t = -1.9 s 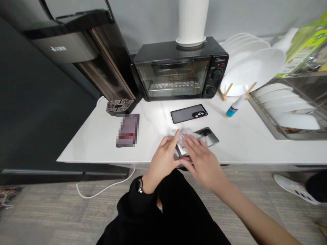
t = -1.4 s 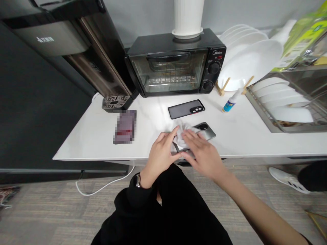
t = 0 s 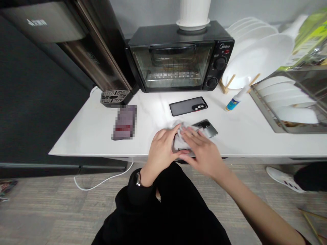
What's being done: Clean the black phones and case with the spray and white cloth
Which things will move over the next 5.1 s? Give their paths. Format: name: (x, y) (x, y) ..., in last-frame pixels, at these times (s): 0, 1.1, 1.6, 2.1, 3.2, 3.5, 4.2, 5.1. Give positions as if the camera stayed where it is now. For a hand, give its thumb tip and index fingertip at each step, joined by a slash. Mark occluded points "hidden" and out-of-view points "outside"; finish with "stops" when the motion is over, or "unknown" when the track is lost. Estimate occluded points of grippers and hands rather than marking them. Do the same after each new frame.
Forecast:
white cloth: (185, 137) (184, 140) (189, 136) (199, 137) (207, 129) (187, 138) (204, 127) (187, 136)
right hand: (179, 156)/(182, 133) (184, 159)/(181, 139) (186, 159)/(186, 137) (195, 156)/(194, 134) (198, 143)/(201, 122) (185, 168)/(184, 141) (193, 144)/(197, 123) (178, 165)/(182, 131)

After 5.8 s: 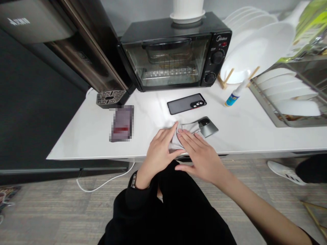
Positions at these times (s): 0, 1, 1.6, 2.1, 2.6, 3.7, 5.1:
white cloth: (185, 135) (185, 133) (188, 134) (197, 126) (205, 128) (187, 134) (193, 130)
right hand: (177, 167)/(180, 132) (173, 165)/(181, 129) (180, 137)/(178, 121) (183, 132)/(185, 114) (207, 129)/(207, 111) (181, 164)/(182, 131) (186, 153)/(188, 123)

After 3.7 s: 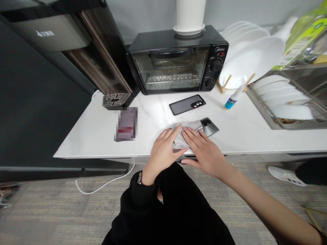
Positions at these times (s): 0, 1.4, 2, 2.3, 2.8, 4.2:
white cloth: (188, 134) (193, 131) (191, 134) (191, 135) (194, 135) (201, 125)
right hand: (181, 163)/(183, 131) (186, 153)/(189, 125) (183, 169)/(180, 136) (187, 168)/(182, 136) (195, 168)/(189, 137) (189, 156)/(187, 128)

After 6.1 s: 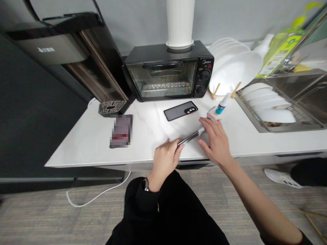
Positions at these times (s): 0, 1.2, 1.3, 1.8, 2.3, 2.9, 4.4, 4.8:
white cloth: (209, 120) (190, 139) (209, 123) (205, 125) (198, 131) (180, 142) (192, 132) (186, 136)
left hand: (182, 146)/(182, 141) (180, 147)/(181, 143) (182, 147)/(182, 141) (180, 147)/(182, 141) (181, 146)/(182, 141) (178, 147)/(178, 147) stops
right hand: (195, 143)/(198, 120) (183, 154)/(183, 131) (192, 138)/(197, 120) (185, 142)/(191, 125) (184, 145)/(191, 124) (172, 166)/(170, 142) (182, 152)/(186, 126) (181, 157)/(182, 130)

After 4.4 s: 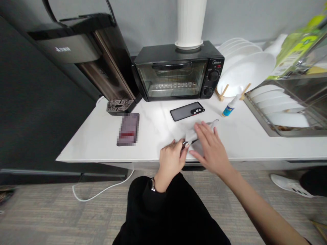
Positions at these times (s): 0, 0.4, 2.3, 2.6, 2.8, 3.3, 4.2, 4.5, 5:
white cloth: (199, 133) (193, 136) (209, 124) (182, 145) (207, 127) (205, 132) (208, 130) (181, 151) (181, 151)
left hand: (185, 147)/(185, 145) (185, 147)/(185, 146) (187, 146)/(186, 143) (183, 149)/(181, 153) (186, 146)/(185, 143) (187, 147)/(187, 143) (187, 147)/(186, 143) (181, 150)/(182, 154) (182, 150)/(182, 153)
right hand: (188, 152)/(193, 127) (187, 158)/(189, 131) (200, 118)/(195, 116) (180, 137)/(180, 136) (198, 118)/(197, 124) (201, 120)/(200, 126) (205, 118)/(202, 126) (176, 145)/(179, 146) (177, 144)/(179, 146)

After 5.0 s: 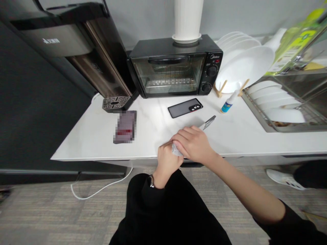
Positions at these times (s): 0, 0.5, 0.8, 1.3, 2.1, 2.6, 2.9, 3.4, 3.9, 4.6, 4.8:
white cloth: (179, 148) (175, 148) (198, 130) (193, 133) (203, 128) (190, 134) (181, 139) (181, 142) (176, 147) (205, 127) (186, 139)
left hand: (180, 147)/(180, 150) (179, 148)/(178, 151) (184, 143)/(183, 140) (183, 144)/(182, 143) (184, 144)/(182, 143) (182, 145)/(180, 146) (181, 144)/(180, 147) (181, 145)/(180, 149) (181, 147)/(179, 151) (185, 144)/(183, 141) (184, 144)/(182, 143)
right hand: (175, 141)/(177, 142) (171, 141)/(174, 143) (196, 118)/(194, 128) (191, 122)/(186, 121) (198, 116)/(193, 121) (188, 125)/(186, 128) (181, 132)/(177, 134) (182, 136)/(175, 133) (178, 141)/(172, 139) (201, 116)/(194, 119) (187, 128)/(182, 130)

